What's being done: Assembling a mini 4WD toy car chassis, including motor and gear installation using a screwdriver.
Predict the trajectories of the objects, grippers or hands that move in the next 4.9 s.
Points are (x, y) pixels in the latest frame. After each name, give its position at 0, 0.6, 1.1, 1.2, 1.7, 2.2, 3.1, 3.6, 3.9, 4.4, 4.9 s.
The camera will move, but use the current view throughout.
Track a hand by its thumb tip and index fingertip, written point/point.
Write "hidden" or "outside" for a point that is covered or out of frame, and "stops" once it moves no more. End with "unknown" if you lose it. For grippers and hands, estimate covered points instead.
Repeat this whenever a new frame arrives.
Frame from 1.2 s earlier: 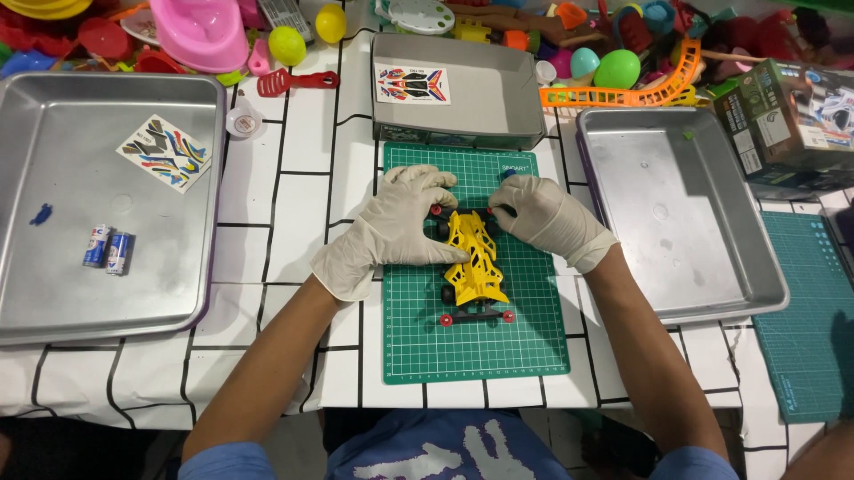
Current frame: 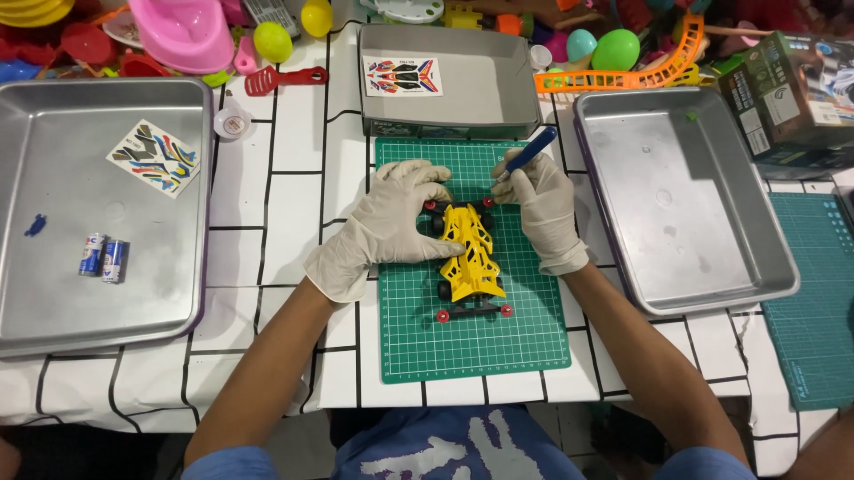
yellow mini 4WD toy car: (468, 255) (470, 255) (469, 255) (469, 254) (470, 256) (470, 246) (463, 214) (463, 213) (464, 214) (463, 213) (467, 219)
blue-handled screwdriver: (527, 152) (522, 161) (519, 168) (521, 168) (521, 170) (541, 162) (472, 250) (462, 266) (447, 268) (446, 273) (506, 213)
left hand: (463, 255)/(447, 205) (462, 255)/(447, 205) (463, 254)/(448, 202) (464, 254)/(449, 203) (463, 255)/(448, 204) (463, 243)/(445, 198) (453, 219)/(431, 177) (454, 219)/(431, 177) (454, 219)/(430, 178) (455, 219)/(431, 179) (464, 202)/(465, 168)
right hand: (515, 167)/(508, 154) (513, 175)/(499, 168) (509, 181)/(497, 174) (511, 181)/(500, 172) (500, 186)/(501, 179) (516, 180)/(522, 165) (450, 265)/(452, 256) (447, 279)/(448, 267) (443, 284)/(444, 272) (440, 288)/(450, 271) (478, 233)/(492, 238)

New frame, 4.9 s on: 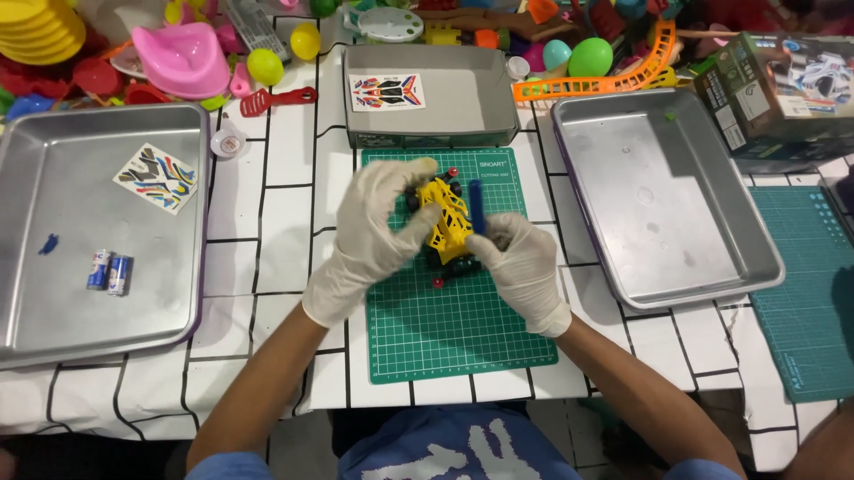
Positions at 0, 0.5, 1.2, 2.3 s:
yellow mini 4WD toy car: (444, 220) (450, 224) (457, 248) (434, 92)
blue-handled screwdriver: (476, 211) (148, 186) (125, 259) (140, 245)
left hand: (436, 201)/(437, 171) (165, 192)/(155, 172) (144, 259)/(120, 277) (234, 280)/(169, 251)
right hand: (451, 231)/(467, 235) (513, 204)/(494, 200) (469, 226)/(437, 225) (447, 122)/(448, 90)

